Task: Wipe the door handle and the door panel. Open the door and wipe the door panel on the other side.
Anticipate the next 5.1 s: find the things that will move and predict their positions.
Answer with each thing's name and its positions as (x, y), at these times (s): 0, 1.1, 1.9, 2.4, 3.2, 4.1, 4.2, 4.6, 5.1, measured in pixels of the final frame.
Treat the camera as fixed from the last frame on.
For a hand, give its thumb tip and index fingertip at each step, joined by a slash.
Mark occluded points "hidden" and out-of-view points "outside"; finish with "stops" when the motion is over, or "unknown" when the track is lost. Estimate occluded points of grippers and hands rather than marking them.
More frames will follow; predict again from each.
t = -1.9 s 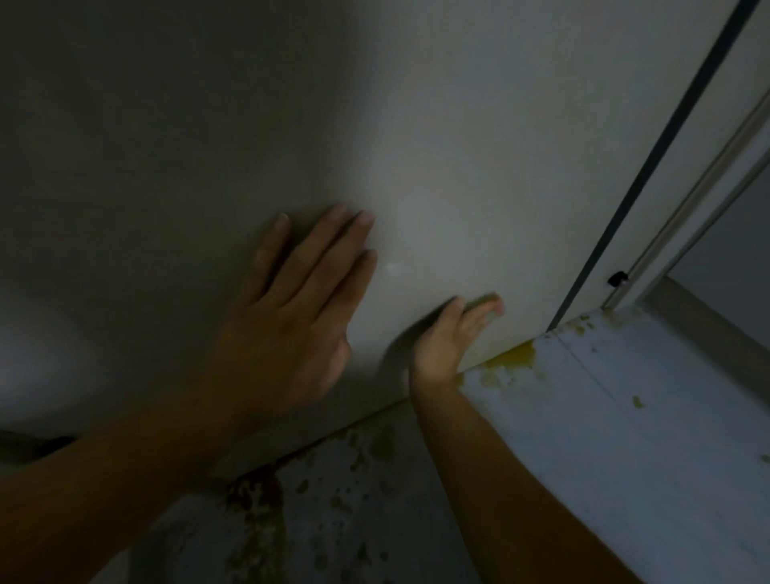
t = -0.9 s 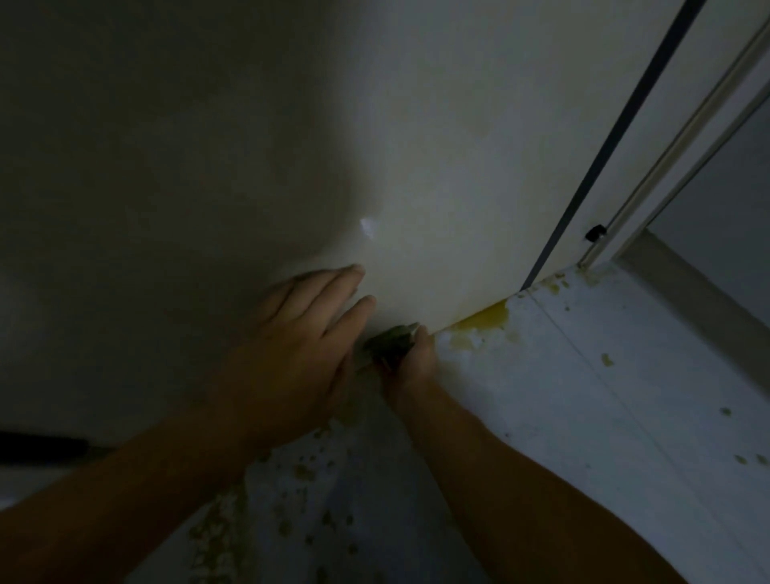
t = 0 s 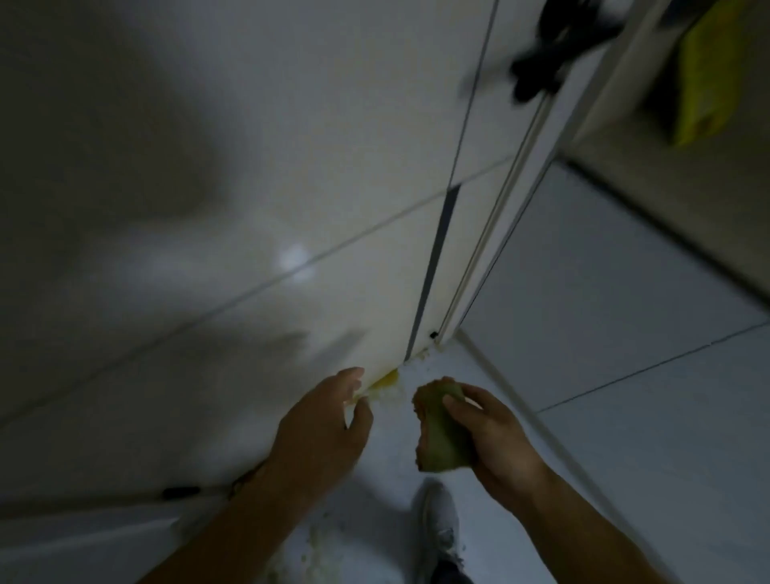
green and orange cleaning cloth: (440, 426) (611, 62) outside outside hidden hidden hidden hidden hidden
gray door with black handles: (277, 229) outside outside (699, 18) hidden hidden hidden hidden hidden
left hand: (369, 393)/(360, 363) (644, 54)/(582, 56) outside/(718, 156) outside unknown
right hand: (446, 404)/(440, 395) (608, 21)/(598, 22) outside outside unknown

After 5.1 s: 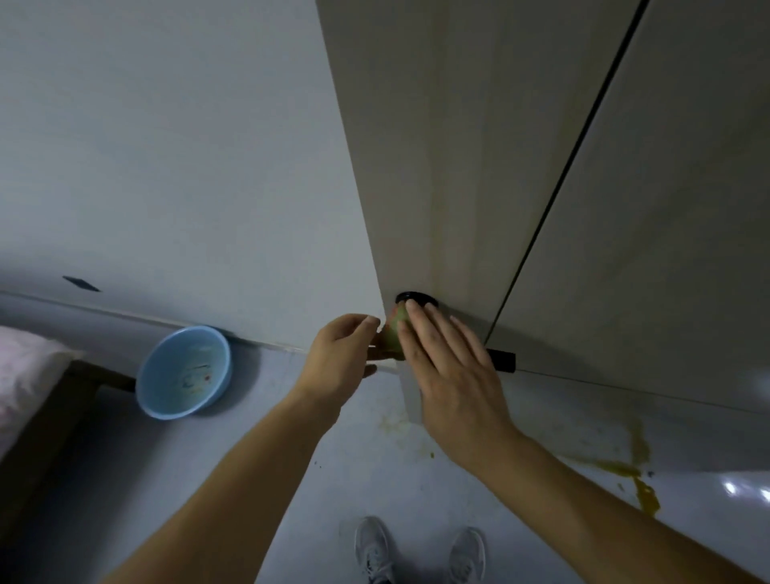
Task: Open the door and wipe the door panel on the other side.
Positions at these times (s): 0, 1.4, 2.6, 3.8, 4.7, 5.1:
green and orange cleaning cloth: (392, 332) (456, 355) outside hidden hidden hidden
left hand: (372, 319)/(388, 327) (414, 310)/(401, 323) outside unknown
right hand: (435, 366)/(410, 319) (496, 329)/(463, 317) outside unknown

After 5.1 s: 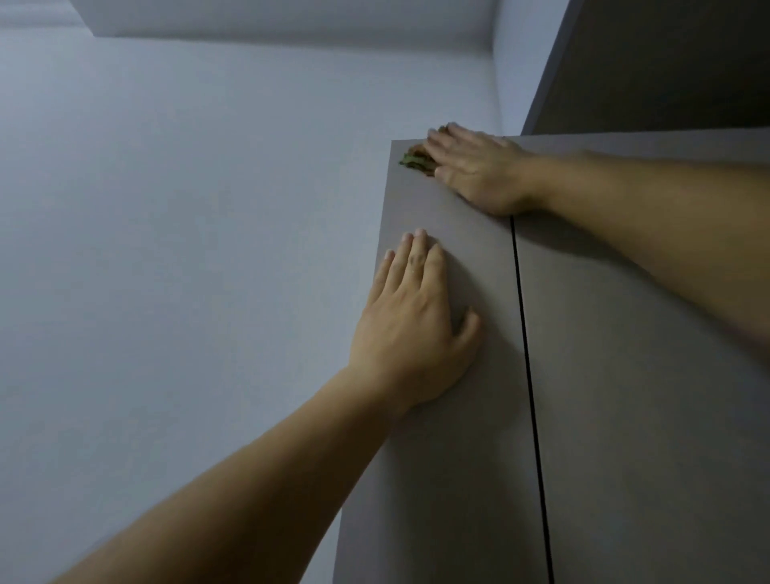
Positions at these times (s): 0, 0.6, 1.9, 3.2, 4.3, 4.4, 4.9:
green and orange cleaning cloth: (420, 158) (454, 207) (606, 174) outside outside outside outside
left hand: (475, 300)/(436, 225) (487, 303)/(459, 237) (597, 302)/(542, 244) outside/(699, 252) outside outside outside
right hand: (433, 168)/(424, 134) (474, 228)/(453, 181) (615, 202)/(602, 155) outside/(764, 206) outside outside outside

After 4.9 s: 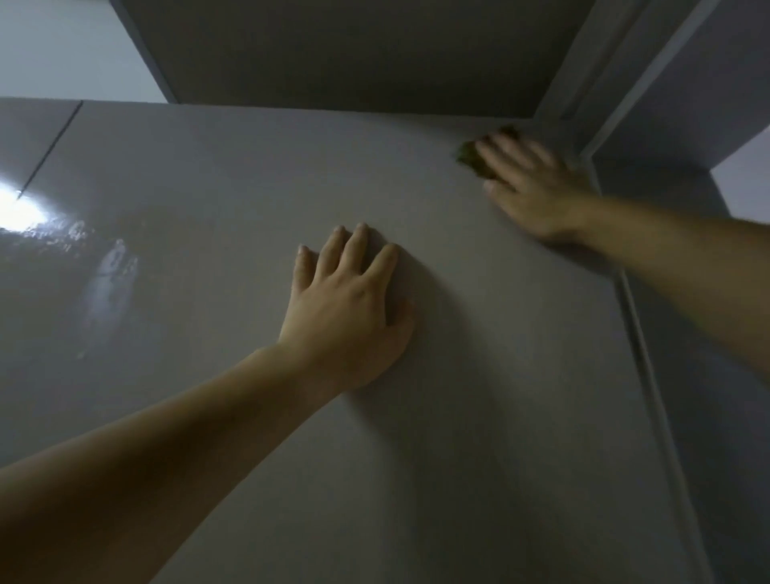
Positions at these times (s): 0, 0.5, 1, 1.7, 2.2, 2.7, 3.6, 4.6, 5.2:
green and orange cleaning cloth: (484, 154) (503, 173) (478, 275) (447, 192) (336, 233) (263, 286) (162, 290) (26, 197) outside
left hand: (413, 299)/(393, 239) (443, 320)/(421, 252) (432, 320)/(418, 254) (306, 337)/(308, 282) (275, 344)/(279, 277) (219, 360)/(220, 296) (100, 373)/(116, 304) outside outside
right hand: (483, 180)/(481, 139) (490, 209)/(500, 159) (493, 327)/(479, 254) (437, 221)/(450, 177) (334, 270)/(341, 216) (267, 333)/(264, 267) (168, 320)/(168, 259) (2, 226)/(37, 178) outside

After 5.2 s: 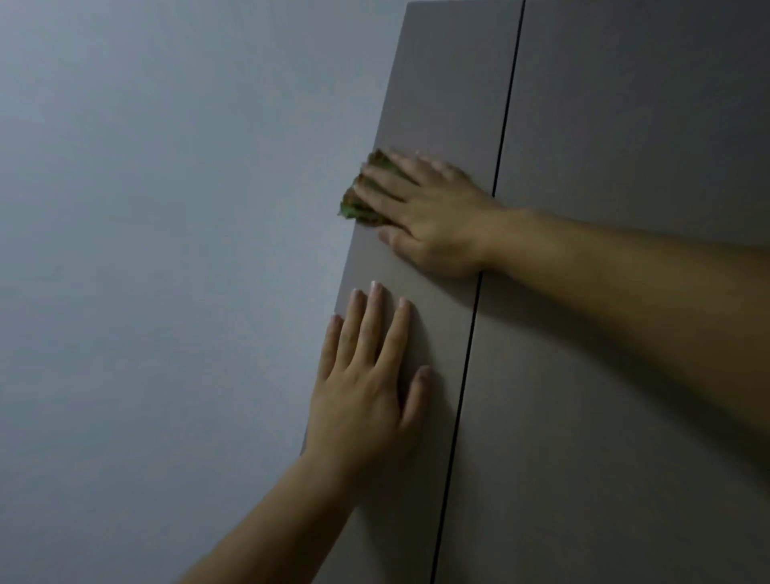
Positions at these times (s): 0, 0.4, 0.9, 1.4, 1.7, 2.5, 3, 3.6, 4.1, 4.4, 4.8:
green and orange cleaning cloth: (368, 195) (377, 251) (492, 253) (621, 200) (613, 293) (750, 352) outside outside outside outside outside
left hand: (427, 364)/(401, 295) (422, 367)/(395, 301) (467, 367)/(446, 297) (502, 364)/(486, 298) (549, 398)/(534, 328) (655, 419)/(620, 343) outside outside outside outside outside
right hand: (376, 224)/(356, 173) (393, 288)/(361, 237) (516, 294)/(489, 236) (626, 248)/(625, 183) (640, 339)/(615, 271) outside/(755, 327) outside outside outside outside outside

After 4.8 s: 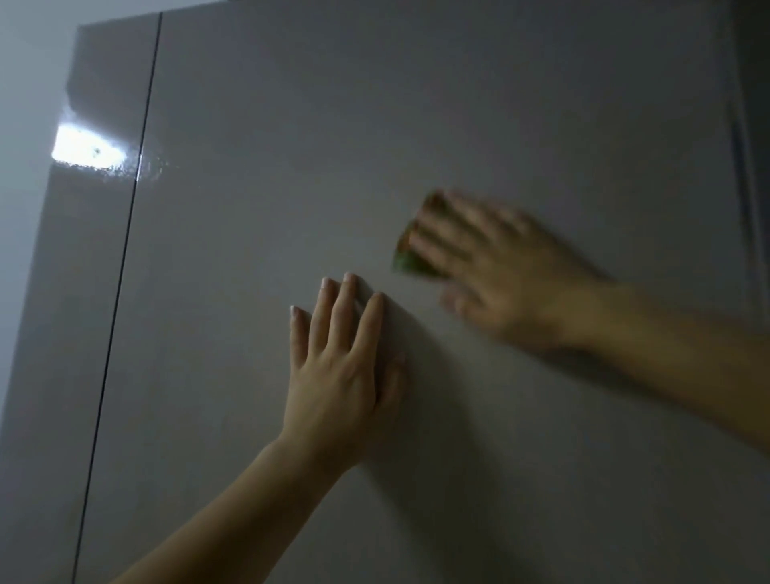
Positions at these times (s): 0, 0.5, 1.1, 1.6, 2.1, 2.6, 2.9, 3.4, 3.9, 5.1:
green and orange cleaning cloth: (422, 240) (535, 340) (658, 248) (658, 333) (535, 379) (449, 422) (457, 283) (388, 295) (288, 370) (154, 316)
left hand: (398, 351)/(375, 297) (492, 389)/(467, 327) (528, 430)/(502, 358) (518, 435)/(494, 360) (469, 449)/(449, 377) (404, 444)/(378, 373) (358, 436)/(344, 363) (296, 431)/(284, 360) (219, 432)/(216, 366) (91, 427)/(94, 367)
right hand: (440, 284)/(420, 225) (558, 386)/(527, 318) (651, 298)/(657, 230) (642, 398)/(648, 315) (544, 444)/(534, 362) (468, 485)/(445, 403) (444, 343)/(452, 271) (380, 357)/(386, 283) (295, 427)/(282, 355) (152, 367)/(158, 303)

